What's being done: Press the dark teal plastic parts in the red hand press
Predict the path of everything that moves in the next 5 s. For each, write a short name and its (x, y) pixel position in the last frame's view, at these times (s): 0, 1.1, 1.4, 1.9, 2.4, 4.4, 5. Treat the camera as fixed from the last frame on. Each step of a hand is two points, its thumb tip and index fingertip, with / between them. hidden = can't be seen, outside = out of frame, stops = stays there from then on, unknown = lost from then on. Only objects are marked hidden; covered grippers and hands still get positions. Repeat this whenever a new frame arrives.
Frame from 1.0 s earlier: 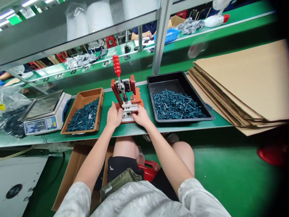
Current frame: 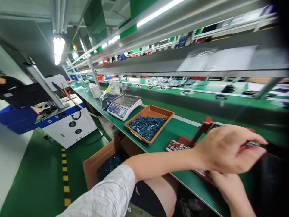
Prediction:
red ribbed press lever: (250, 139) (253, 137) (248, 138) (250, 142) (249, 134) (250, 112) (250, 112)
left hand: (259, 148)/(268, 154) (268, 141)/(270, 140) (260, 142)/(265, 139) (261, 148)/(266, 142) (271, 142)/(266, 134) (174, 138)/(172, 136) (173, 156)/(175, 153)
right hand: (208, 164)/(206, 165) (211, 166)/(210, 167) (211, 166)/(208, 166) (208, 163)/(205, 155) (213, 165)/(208, 153) unknown

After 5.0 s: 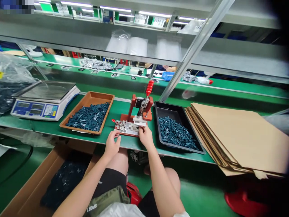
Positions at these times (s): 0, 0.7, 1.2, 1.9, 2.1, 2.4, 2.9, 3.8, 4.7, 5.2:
dark teal plastic part: (118, 135) (90, 161) hidden hidden hidden hidden hidden hidden hidden hidden
dark teal plastic part: hidden hidden hidden (84, 113) (86, 110) (124, 123) (133, 125) (133, 126) hidden hidden
thin dark teal plastic pin: hidden hidden hidden (172, 129) (174, 132) (142, 134) (144, 134) (136, 127) (135, 126) hidden
left hand: (119, 134)/(120, 131) (89, 159)/(92, 160) (81, 123)/(81, 120) (84, 112)/(82, 113) (87, 111)/(86, 112) (124, 125)/(125, 122) (134, 124)/(134, 125) (134, 129)/(133, 126) (115, 110)/(113, 107) (130, 109)/(127, 105)
right hand: (140, 126)/(138, 126) (128, 162)/(126, 152) (164, 132)/(164, 134) (174, 130)/(172, 128) (174, 131)/(170, 131) (143, 136)/(139, 134) (145, 135)/(142, 132) (136, 126)/(135, 125) (137, 126)/(134, 124) (139, 126)/(136, 123)

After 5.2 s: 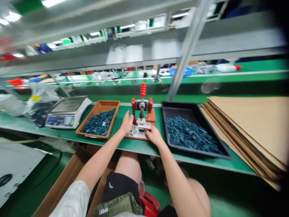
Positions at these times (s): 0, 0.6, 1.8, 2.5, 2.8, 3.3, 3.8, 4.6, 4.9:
red ribbed press lever: (143, 90) (149, 115) (145, 91) stops
dark teal plastic part: hidden hidden hidden hidden hidden hidden (97, 130) (116, 126) (132, 126)
thin dark teal plastic pin: hidden hidden hidden hidden hidden (184, 134) (183, 131) (150, 136) (149, 136)
left hand: (134, 114)/(132, 110) (155, 114)/(154, 104) (126, 130)/(121, 124) (90, 151)/(89, 155) (101, 129)/(101, 126) (97, 132)/(100, 129) (96, 130)/(97, 131) (114, 125)/(116, 125) (132, 128)/(135, 125)
right hand: (146, 130)/(144, 127) (144, 129)/(144, 128) (147, 131)/(144, 127) (178, 137)/(179, 136) (178, 136)/(179, 138) (185, 134)/(183, 131) (182, 131)/(183, 130) (149, 135)/(150, 136) (149, 136)/(149, 136)

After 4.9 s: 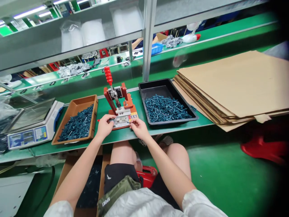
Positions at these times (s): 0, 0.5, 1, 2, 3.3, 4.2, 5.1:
red ribbed press lever: (108, 76) (108, 76) (108, 76) (108, 76) (108, 76) (110, 92) (100, 80)
small red-handled toggle clamp: (99, 121) (99, 121) (99, 121) (99, 121) (99, 121) hidden (110, 120)
dark teal plastic part: (112, 119) (117, 117) (121, 118) (122, 118) (120, 120) hidden hidden
thin dark teal plastic pin: (130, 123) (131, 120) (131, 121) (130, 117) (125, 120) hidden hidden
left hand: (112, 121)/(115, 117) (118, 117)/(119, 119) (121, 118)/(122, 119) (122, 119)/(122, 119) (118, 121)/(118, 118) (111, 99)/(109, 83) (112, 118)/(113, 116)
right hand: (130, 124)/(131, 123) (131, 120)/(132, 119) (131, 121)/(131, 120) (131, 117)/(131, 117) (126, 118)/(123, 118) (128, 119)/(125, 115) (127, 119)/(125, 116)

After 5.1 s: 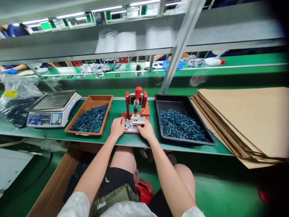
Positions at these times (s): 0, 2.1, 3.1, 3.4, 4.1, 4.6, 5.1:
small red-handled toggle clamp: (121, 122) (112, 121) (112, 121) (112, 121) (112, 121) hidden hidden
thin dark teal plastic pin: hidden (178, 123) (141, 130) (142, 129) (137, 125) (137, 125) hidden
right hand: (138, 125)/(137, 122) (180, 122)/(177, 125) (143, 129)/(142, 129) (143, 128)/(142, 127) (137, 124)/(134, 123) (137, 125)/(134, 124) (138, 124)/(136, 122)

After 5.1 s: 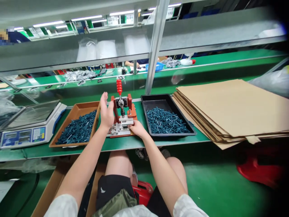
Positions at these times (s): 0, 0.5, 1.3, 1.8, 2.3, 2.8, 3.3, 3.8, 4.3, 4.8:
red ribbed press lever: (119, 87) (126, 101) (119, 87) stops
dark teal plastic part: hidden hidden hidden hidden hidden hidden (76, 125) (104, 136) (125, 137) (116, 134)
thin dark teal plastic pin: hidden hidden hidden hidden hidden hidden (154, 121) (160, 116) (128, 135) (130, 134)
left hand: (111, 101)/(107, 92) (128, 98)/(129, 94) (104, 122)/(109, 121) (111, 161)/(116, 157) (86, 176)/(86, 174) (89, 127)/(86, 125) (77, 124)/(78, 123) (104, 135)/(104, 133) (128, 139)/(127, 137) (115, 135)/(114, 133)
right hand: (128, 126)/(127, 124) (130, 126)/(127, 124) (127, 125)/(124, 120) (113, 166)/(108, 167) (156, 124)/(155, 124) (156, 124)/(154, 124) (155, 123)/(155, 123) (159, 116)/(158, 116) (127, 133)/(129, 133) (130, 134)/(130, 133)

